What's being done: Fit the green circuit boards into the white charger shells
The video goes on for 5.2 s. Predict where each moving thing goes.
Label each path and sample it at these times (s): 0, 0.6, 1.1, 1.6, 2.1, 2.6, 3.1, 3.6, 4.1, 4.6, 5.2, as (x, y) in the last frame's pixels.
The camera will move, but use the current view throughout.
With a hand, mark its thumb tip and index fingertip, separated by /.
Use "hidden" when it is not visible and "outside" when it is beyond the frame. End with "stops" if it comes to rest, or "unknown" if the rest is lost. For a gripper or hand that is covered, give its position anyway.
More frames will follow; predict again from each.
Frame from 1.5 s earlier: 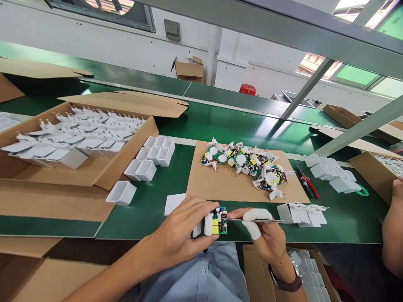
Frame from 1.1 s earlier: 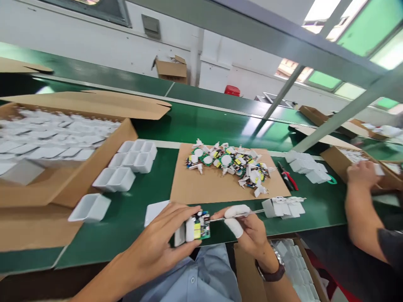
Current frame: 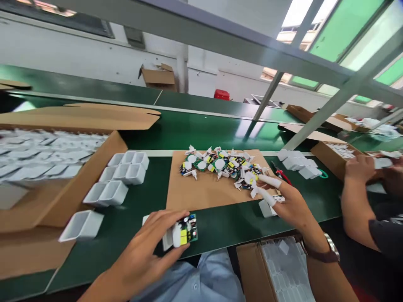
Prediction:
green circuit board with plug cap: (184, 231) (192, 236) (190, 238) (185, 247) (202, 228) (188, 230) (194, 224) (191, 228) (186, 229) stops
white charger shell: (147, 221) (147, 221) (147, 221) (147, 221) (159, 223) (171, 232) (159, 240) (176, 229) stops
left hand: (181, 240)/(186, 215) (188, 250)/(196, 216) (194, 241)/(190, 234) (185, 235)/(180, 249) (161, 237)/(162, 212) (171, 242)/(169, 221) (163, 256)/(167, 210) (183, 234)/(183, 209) (181, 234)/(183, 214) stops
right hand: (260, 191)/(255, 179) (197, 249)/(198, 218) (205, 244)/(201, 226) (209, 251)/(194, 238) (213, 241)/(215, 217) (202, 239)/(202, 217) (207, 235)/(211, 210) (203, 238)/(206, 214) (200, 237)/(201, 210) (199, 235)/(197, 209) (197, 234)/(192, 209)

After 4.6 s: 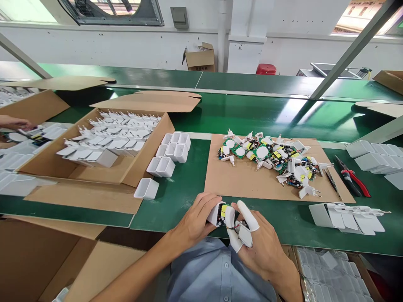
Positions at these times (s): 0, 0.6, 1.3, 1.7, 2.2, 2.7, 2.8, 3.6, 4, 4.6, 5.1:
white charger shell: (215, 214) (215, 214) (216, 214) (223, 215) (222, 216) (224, 218) (224, 218) (232, 225) (241, 205) (236, 212) (237, 214)
left hand: (219, 216)/(223, 199) (220, 217)/(223, 198) (221, 219)/(223, 198) (221, 224)/(224, 200) (221, 235)/(220, 198) (212, 218)/(211, 215) (213, 217)/(214, 212) (228, 233)/(234, 214) (231, 233)/(226, 206) (232, 215)/(242, 206) (235, 219)/(243, 204)
right hand: (238, 224)/(239, 200) (236, 223)/(234, 198) (231, 227)/(232, 200) (237, 226)/(227, 213) (237, 229)/(222, 222) (237, 231)/(221, 216) (237, 231)/(220, 217) (235, 222)/(225, 215) (245, 224)/(236, 211) (242, 223)/(243, 210) (242, 222)/(239, 213)

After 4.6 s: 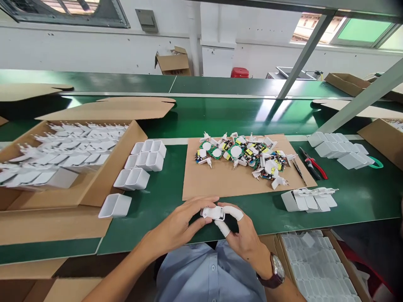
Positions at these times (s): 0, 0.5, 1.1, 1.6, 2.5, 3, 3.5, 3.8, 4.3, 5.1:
white charger shell: (216, 213) (217, 214) (282, 205) stops
white charger shell: (115, 206) (115, 206) (115, 206) (115, 206) (137, 209) (180, 206) (182, 211) (181, 212) (186, 214) (185, 220)
green circuit board with plug cap: hidden hidden hidden hidden (210, 175) (209, 189) (199, 191) (200, 190) (192, 215) (185, 220)
left hand: (209, 217)/(218, 206) (213, 220)/(220, 204) (209, 224)/(216, 215) (208, 227)/(216, 218) (125, 220)/(127, 223) (181, 212)/(180, 193) (186, 221)/(180, 194) (188, 224)/(181, 194) (183, 223)/(181, 199) (182, 224)/(184, 202)
right hand: (221, 222)/(220, 209) (221, 222)/(215, 213) (291, 213)/(289, 217) (254, 199)/(249, 190) (219, 180)/(215, 182) (222, 194)/(220, 189) (209, 200)/(201, 185) (210, 202)/(205, 184) (208, 223)/(198, 205) (205, 225)/(188, 210)

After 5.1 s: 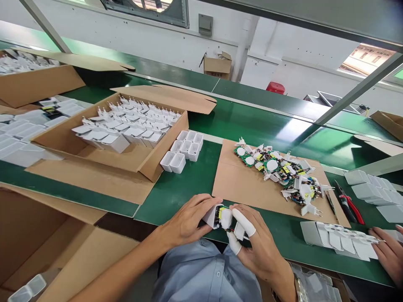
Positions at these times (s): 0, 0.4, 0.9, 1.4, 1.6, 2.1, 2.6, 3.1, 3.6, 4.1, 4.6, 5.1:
white charger shell: (211, 216) (211, 215) (210, 214) (221, 220) (227, 217) (233, 216) (235, 215) (233, 217) (236, 214) (239, 227) (239, 223) (247, 220)
green circuit board with plug cap: (223, 217) (223, 215) (222, 214) (222, 220) (226, 218) (230, 217) (233, 216) (231, 218) hidden hidden hidden hidden
left hand: (210, 219)/(221, 200) (210, 219)/(221, 197) (210, 219)/(220, 197) (214, 229)/(227, 204) (216, 226)/(226, 201) (223, 232)/(223, 194) (224, 217)/(230, 210) (225, 217)/(231, 210) (232, 228)/(228, 201) (239, 235)/(245, 213) (239, 239)/(238, 210) (242, 221)/(246, 219)
right hand: (238, 229)/(232, 209) (236, 227)/(231, 206) (238, 225)/(229, 202) (231, 233)/(229, 209) (239, 230)/(231, 216) (241, 229)/(232, 219) (240, 226)/(236, 210) (241, 229)/(238, 210) (239, 226)/(237, 208) (247, 225)/(237, 218) (244, 226)/(240, 213) (248, 229)/(255, 210)

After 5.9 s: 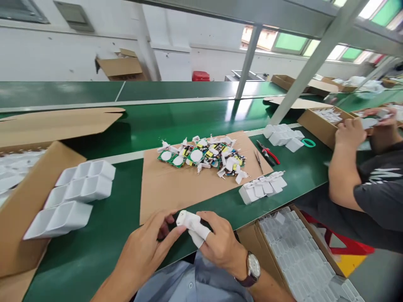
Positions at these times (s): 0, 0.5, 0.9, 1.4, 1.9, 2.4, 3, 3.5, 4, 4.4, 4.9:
white charger shell: (187, 221) (238, 198) stops
white charger shell: (71, 216) (71, 216) (74, 214) (112, 222) (137, 229) (158, 234) (160, 237) (162, 231) (162, 235) stops
green circuit board with plug cap: hidden hidden hidden (198, 152) (181, 199) (185, 195) (181, 208) (165, 232) (159, 237) (158, 236) (156, 235)
left hand: (181, 223)/(176, 219) (174, 240)/(173, 230) (65, 228)/(64, 213) (86, 240)/(96, 239) (121, 244)/(128, 249) (155, 247)/(150, 222) (167, 246)/(153, 213) (164, 235)/(156, 210) (162, 237)/(159, 215) stops
right hand: (201, 231)/(190, 220) (244, 205)/(244, 206) (212, 206)/(204, 197) (199, 161)/(192, 157) (183, 194)/(174, 186) (192, 203)/(187, 186) (192, 216)/(186, 196) (186, 239)/(166, 228) (183, 241)/(158, 227) (183, 242)/(155, 224) (180, 239)/(153, 221)

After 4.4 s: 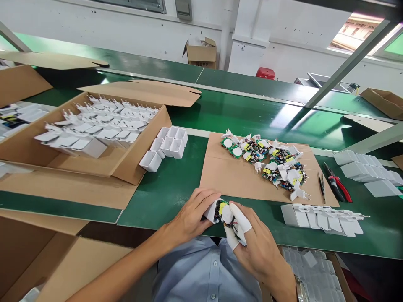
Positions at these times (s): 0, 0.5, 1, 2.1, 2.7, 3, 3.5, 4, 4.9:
white charger shell: (212, 211) (212, 210) (213, 211) (225, 210) (224, 209) (226, 209) (224, 214) (227, 222) (226, 220)
left hand: (215, 212)/(223, 194) (215, 212)/(223, 193) (216, 213)/(223, 195) (214, 214)/(222, 208) (212, 213)/(216, 210) (214, 214)/(217, 202) (225, 228)/(222, 198) (227, 231)/(225, 202) (223, 225)/(228, 202)
right hand: (237, 229)/(231, 203) (236, 225)/(230, 200) (233, 224)/(227, 199) (232, 224)/(219, 209) (226, 223)/(223, 209) (232, 225)/(221, 213) (233, 209)/(227, 202) (235, 211)/(226, 205) (232, 211)/(224, 207)

